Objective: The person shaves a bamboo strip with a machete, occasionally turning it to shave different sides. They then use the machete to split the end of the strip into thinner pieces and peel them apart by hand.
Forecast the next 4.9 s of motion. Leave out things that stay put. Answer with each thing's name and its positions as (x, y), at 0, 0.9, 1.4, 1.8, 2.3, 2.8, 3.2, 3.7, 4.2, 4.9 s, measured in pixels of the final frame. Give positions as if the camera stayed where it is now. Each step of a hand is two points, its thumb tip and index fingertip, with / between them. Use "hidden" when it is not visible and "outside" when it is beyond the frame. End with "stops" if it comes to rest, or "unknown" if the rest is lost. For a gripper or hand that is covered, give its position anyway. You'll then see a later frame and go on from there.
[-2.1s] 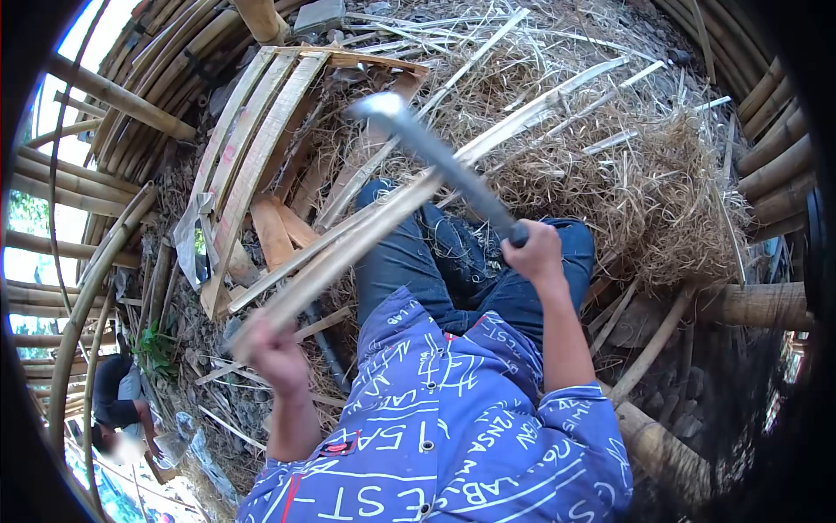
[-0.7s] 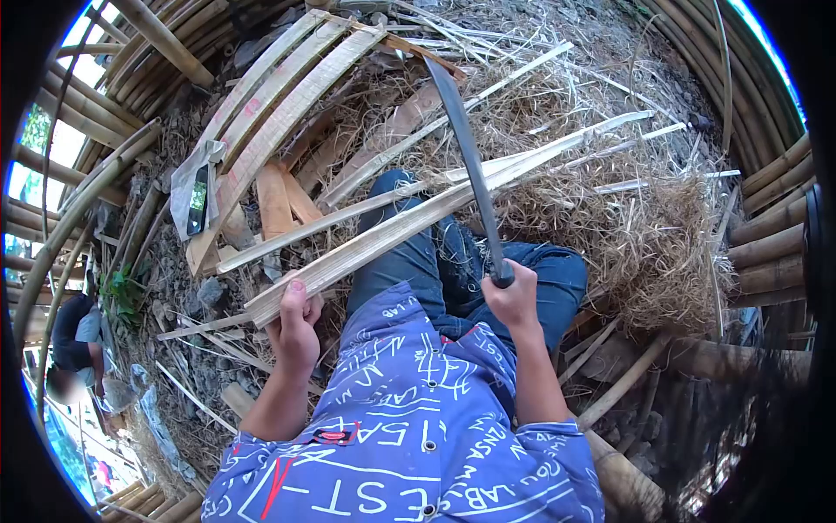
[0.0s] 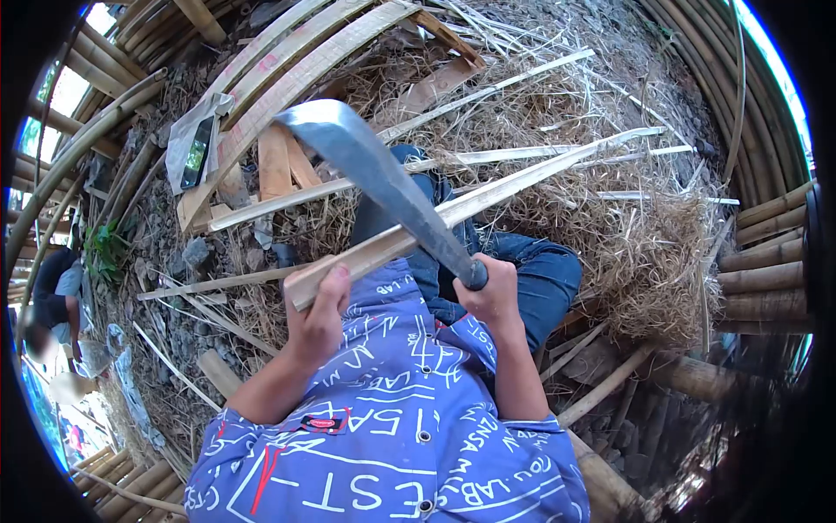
machete with black handle: (389, 190) (333, 196) (378, 210) (422, 210) (449, 232) (445, 231) (397, 188) (606, 296) (431, 136) (518, 171)
long tapered bamboo strip: (470, 204) (455, 202) (441, 210) (433, 205) (440, 205) (445, 206) (447, 202) (400, 168) (440, 204) (437, 229)
left hand: (337, 265)/(345, 286) (316, 261)/(326, 285) (318, 263)/(332, 284) (317, 259)/(326, 277) (315, 255)/(326, 272) (324, 262)/(329, 291) (314, 257)/(323, 280) (226, 227)/(246, 239) (298, 277)/(290, 284) (333, 310)/(317, 300)
right hand: (457, 272)/(467, 272) (433, 275)/(442, 270) (454, 279)/(465, 275) (471, 283)/(483, 280) (492, 304)/(502, 302) (485, 307)/(495, 305) (473, 271)/(485, 271) (581, 307)/(581, 316) (453, 288)/(471, 290) (520, 294)/(533, 301)

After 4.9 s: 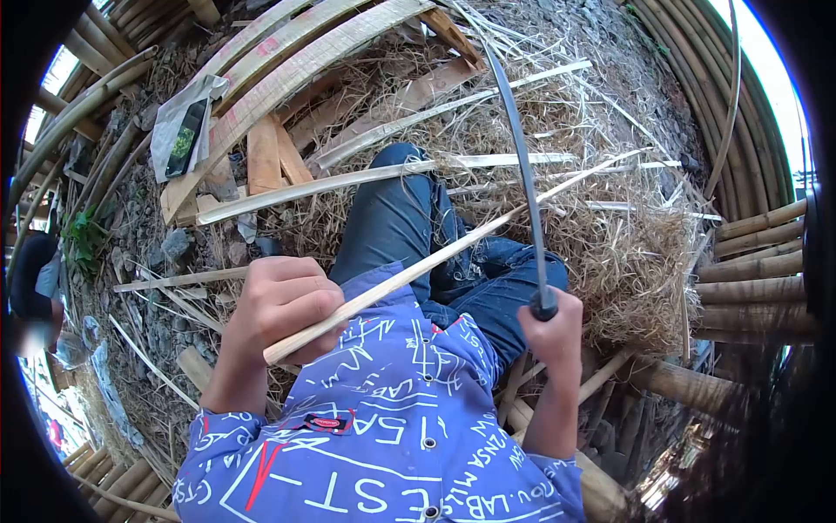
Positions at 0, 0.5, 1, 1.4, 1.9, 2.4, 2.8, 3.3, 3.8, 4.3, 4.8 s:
machete with black handle: (528, 183) (558, 189) (374, 210) (413, 205) (419, 238) (355, 231) (379, 242) (510, 191) (393, 210) (368, 209) (389, 235)
long tapered bamboo strip: (464, 242) (489, 256) (498, 238) (514, 222) (514, 226) (507, 218) (515, 221) (494, 193) (495, 210) (502, 210) (504, 222)
left hand: (353, 323)/(334, 312) (375, 345)/(363, 320) (375, 316)/(365, 315) (395, 297)/(380, 293) (398, 309)/(380, 298) (393, 293)/(377, 291) (405, 301)/(380, 301) (348, 267)/(343, 263) (361, 300)/(346, 292) (365, 299)/(352, 289) (373, 309)/(353, 303)
right hand: (523, 302)/(535, 309) (552, 291)/(558, 301) (479, 315)/(488, 309) (489, 327)/(498, 317) (511, 323)/(521, 317) (459, 318)/(471, 306) (486, 314)/(496, 303) (525, 296)/(529, 293) (481, 297)/(489, 290) (457, 305)/(471, 297) (488, 311)/(497, 305)

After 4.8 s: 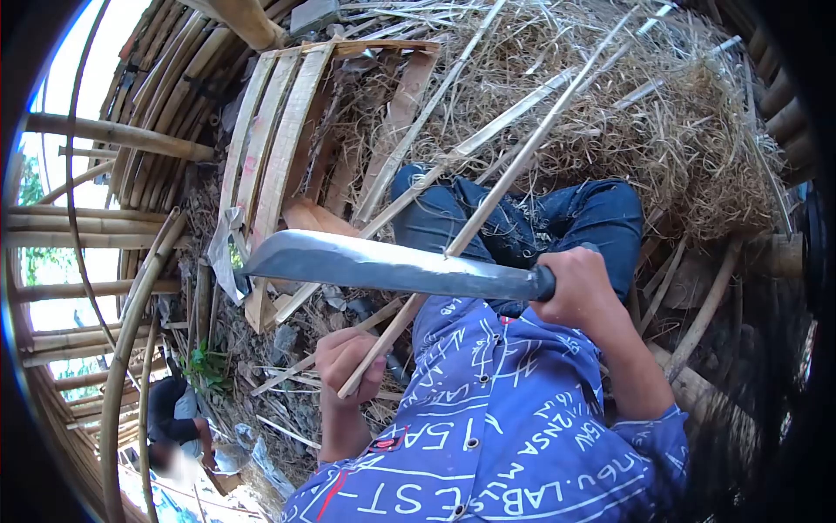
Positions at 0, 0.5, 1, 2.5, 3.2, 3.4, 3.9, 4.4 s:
machete with black handle: (405, 269) (508, 153) (512, 139) (559, 135) (512, 145) (570, 127) (527, 130) (559, 113)
long tapered bamboo strip: (489, 204) (479, 174) (496, 177) (423, 166) (423, 170) (419, 172) (428, 163) (432, 155)
left hand: (389, 350)/(381, 347) (352, 329)/(366, 318) (374, 337)/(375, 333) (323, 311)/(321, 291) (318, 305)/(319, 284) (312, 305)/(316, 284) (315, 301)/(319, 281) (310, 298)/(316, 280)
right hand: (536, 292)/(544, 281) (566, 250)/(575, 246) (589, 212)/(605, 204) (617, 190)/(590, 231) (600, 226)/(572, 271) (612, 197)/(581, 237) (587, 217)/(560, 251) (587, 193)/(576, 212)

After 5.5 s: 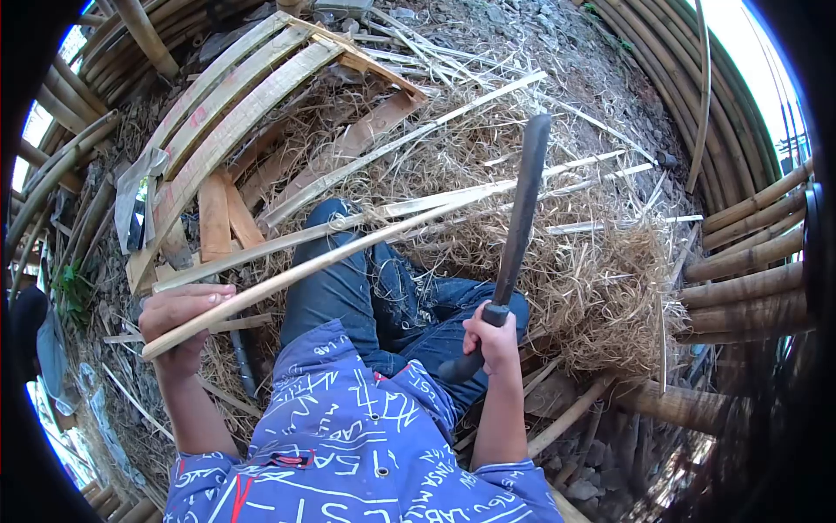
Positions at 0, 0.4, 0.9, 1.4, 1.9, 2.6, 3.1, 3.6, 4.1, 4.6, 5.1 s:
machete with black handle: (519, 233) (469, 235) (439, 237) (431, 238) (456, 232) (367, 243) (391, 239) (462, 223) (329, 265) (288, 275) (474, 227)
long tapered bamboo strip: (389, 231) (381, 228) (368, 231) (357, 241) (350, 241) (325, 249) (322, 250) (340, 259) (375, 278) (406, 306) (432, 306)
left hand: (208, 330)/(217, 295) (207, 325)/(217, 295) (216, 321)/(223, 295) (216, 320)/(225, 300) (216, 323)/(223, 300) (222, 318)/(228, 295) (220, 314)/(227, 292) (220, 328)/(227, 313) (243, 361)/(241, 354) (259, 393)/(262, 378) (282, 400)/(281, 388)
right hand: (464, 321)/(479, 321) (439, 347)/(452, 344) (415, 365)/(426, 356) (411, 363)/(425, 355) (418, 354)/(428, 344) (393, 377)/(400, 358) (387, 369)/(394, 350) (435, 334)/(447, 331) (422, 344)/(435, 328) (396, 391)/(414, 384) (469, 345)/(476, 345)

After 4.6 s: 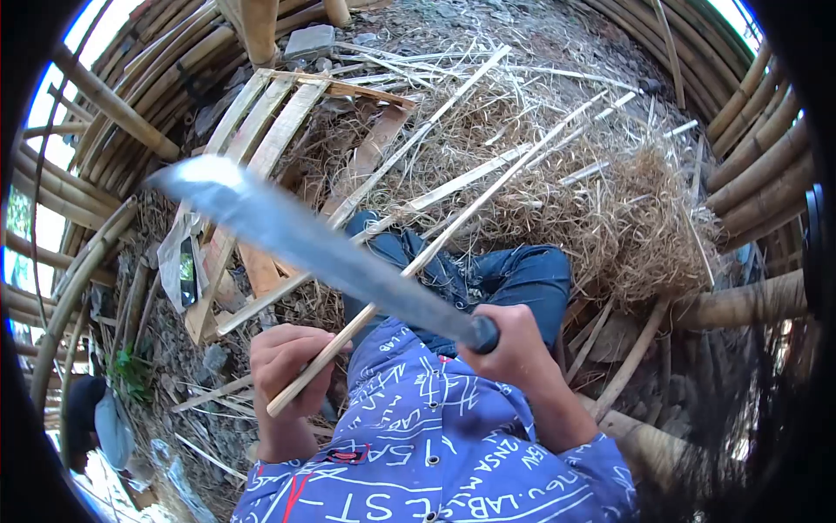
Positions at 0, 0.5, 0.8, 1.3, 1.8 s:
machete with black handle: (340, 261) (484, 185) (327, 278) (460, 190) (458, 171)
long tapered bamboo strip: (440, 241) (463, 240) (476, 227) (464, 214) (480, 214)
left hand: (333, 353)/(334, 339) (355, 358)/(353, 348) (363, 356)/(361, 341) (347, 344)/(346, 333) (367, 355)/(363, 343)
right hand: (459, 339)/(474, 329) (514, 289)/(522, 288) (450, 331)/(460, 320) (510, 277)/(519, 275) (521, 245)/(529, 246)

